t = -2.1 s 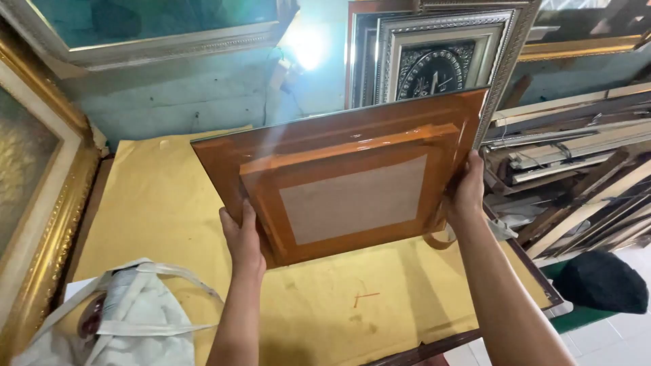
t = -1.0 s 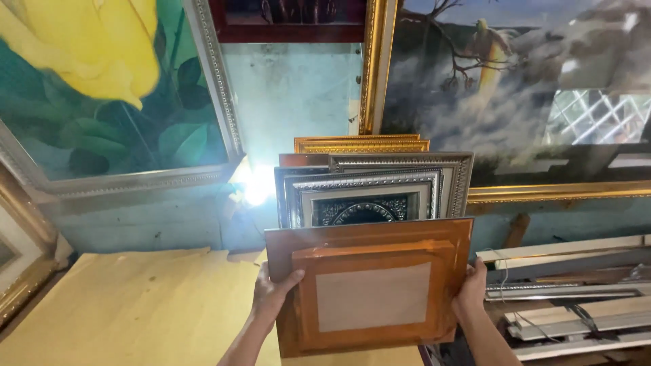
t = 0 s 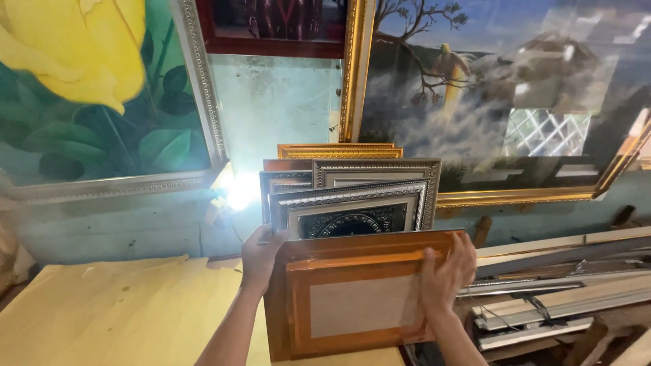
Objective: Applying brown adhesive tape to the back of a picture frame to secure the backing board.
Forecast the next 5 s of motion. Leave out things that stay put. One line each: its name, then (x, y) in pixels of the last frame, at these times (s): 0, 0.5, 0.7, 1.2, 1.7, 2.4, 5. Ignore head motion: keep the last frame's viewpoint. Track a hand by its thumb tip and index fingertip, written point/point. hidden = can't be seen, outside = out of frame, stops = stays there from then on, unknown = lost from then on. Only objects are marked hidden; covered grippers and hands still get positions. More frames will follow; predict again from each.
brown-taped picture frame: (361, 297) (358, 335) (358, 337) (361, 338) (362, 341) (351, 353) hidden
silver frame with black calligraphy: (351, 219) (360, 259) (362, 260) (362, 278) (362, 286) (362, 280) hidden
framed floral landscape picture: (376, 178) (376, 178) (376, 178) (377, 218) (385, 226) (326, 194) outside
left hand: (286, 230)/(286, 233) (243, 197)/(273, 221) (340, 176)/(327, 183) (364, 180)/(370, 155) (388, 209)/(381, 185) (328, 134)/(317, 105) outside
right hand: (432, 248)/(454, 233) (356, 282)/(366, 244) (359, 287)/(369, 253) (359, 305)/(371, 267) (360, 311)/(373, 274) (362, 308)/(375, 272) unknown

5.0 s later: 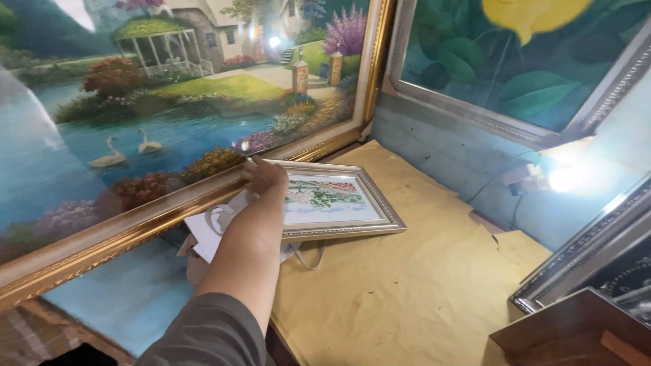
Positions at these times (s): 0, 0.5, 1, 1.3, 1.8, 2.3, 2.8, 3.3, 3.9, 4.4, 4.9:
small white frame with pink picture: hidden hidden outside outside outside (603, 202) (488, 239) (483, 286) (446, 300) (415, 281) (457, 246)
left hand: (276, 167)/(259, 161) (547, 211)/(551, 205) outside outside outside (581, 186)/(569, 177) (474, 235)/(460, 240) (469, 285)/(451, 277) (427, 299)/(421, 296) (373, 258)/(371, 270) (311, 254)/(316, 262)

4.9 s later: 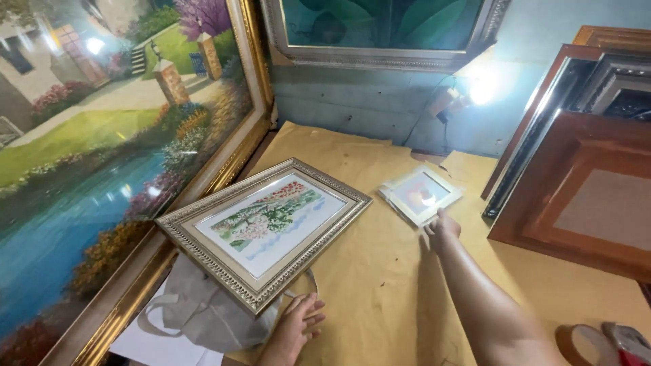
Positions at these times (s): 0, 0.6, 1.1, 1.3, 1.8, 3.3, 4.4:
brown-taped picture frame: (595, 198) (595, 198) (596, 198) (591, 193) (624, 189) (633, 192) (633, 192)
framed floral landscape picture: (269, 222) (269, 222) (269, 222) (269, 222) (269, 222) (363, 169) (442, 264)
left hand: (314, 294)/(321, 295) (440, 286)/(448, 291) (568, 240)/(575, 247) (573, 241)/(576, 247) (477, 241)/(483, 240) (250, 214)/(276, 234) (299, 217)/(332, 215)
right hand: (437, 211)/(439, 217) (544, 260)/(527, 259) outside/(642, 240) outside/(633, 231) (568, 210)/(565, 214) (417, 208)/(408, 201) (556, 270)/(546, 296)

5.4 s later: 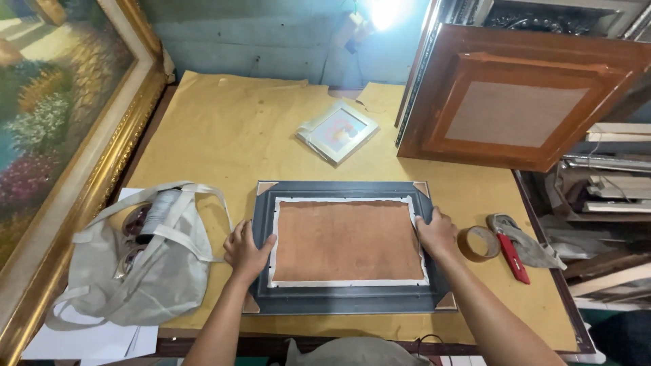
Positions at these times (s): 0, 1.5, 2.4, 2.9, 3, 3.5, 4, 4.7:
roll of brown tape: (478, 243) (371, 244) (361, 264) (356, 282) stops
left hand: (273, 233)/(251, 223) (363, 224)/(368, 224) (355, 276)/(365, 257) (375, 302)/(370, 276) stops
right hand: (418, 216)/(432, 208) (373, 267)/(374, 234) (448, 261)/(447, 262) (442, 284)/(445, 281) (444, 286)/(450, 280) (444, 289)/(460, 275) (437, 299)/(445, 285) (445, 283)/(436, 277)

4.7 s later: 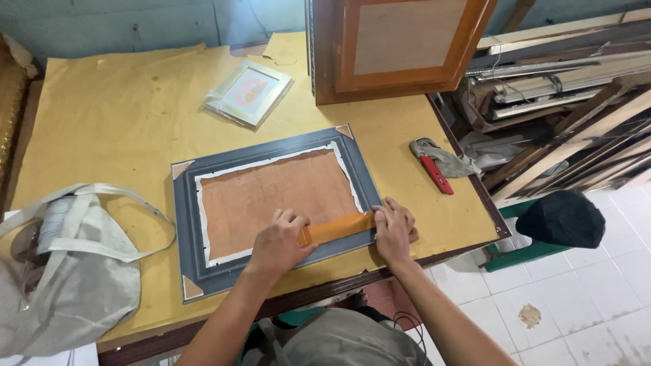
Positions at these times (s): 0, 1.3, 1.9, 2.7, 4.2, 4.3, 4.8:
grey cloth rag: (446, 159) (421, 180) (362, 221) (363, 216) (368, 219) (368, 218) (337, 228)
left hand: (317, 245)/(308, 226) (316, 246)/(310, 228) (316, 242)/(307, 226) (305, 234)/(306, 229) (312, 244)/(304, 223) (313, 243)/(305, 223) (314, 237)/(309, 219)
right hand: (379, 211)/(372, 209) (411, 186)/(419, 172) (365, 241)/(354, 220) (366, 236)/(355, 216) (372, 244)/(363, 217) (371, 240)/(360, 215) (339, 252)/(332, 226)

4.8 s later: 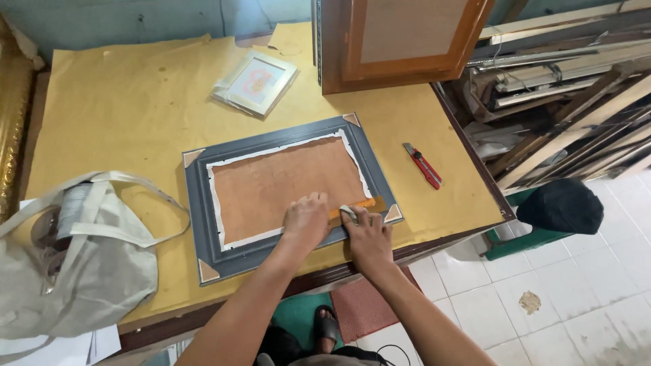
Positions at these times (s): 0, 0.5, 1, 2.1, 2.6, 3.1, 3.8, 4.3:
roll of brown tape: (323, 218) (286, 223) (126, 264) (128, 263) (136, 263) (141, 264) (117, 249) (128, 272)
grey cloth rag: (349, 212) (353, 210) (350, 208) (227, 260) (228, 253) (229, 245) (347, 205) (344, 206)
left hand: (326, 222)/(320, 205) (278, 239)/(286, 206) (142, 261)/(137, 250) (140, 259)/(134, 252) (149, 259)/(139, 258) (150, 260)/(144, 257) (105, 225)/(108, 220) (137, 257)/(135, 250)
right hand: (351, 235)/(343, 211) (359, 231)/(347, 207) (355, 234)/(347, 207) (232, 282)/(225, 257) (228, 295)/(227, 276) (229, 271)/(222, 241) (347, 225)/(350, 199) (346, 229)/(349, 199)

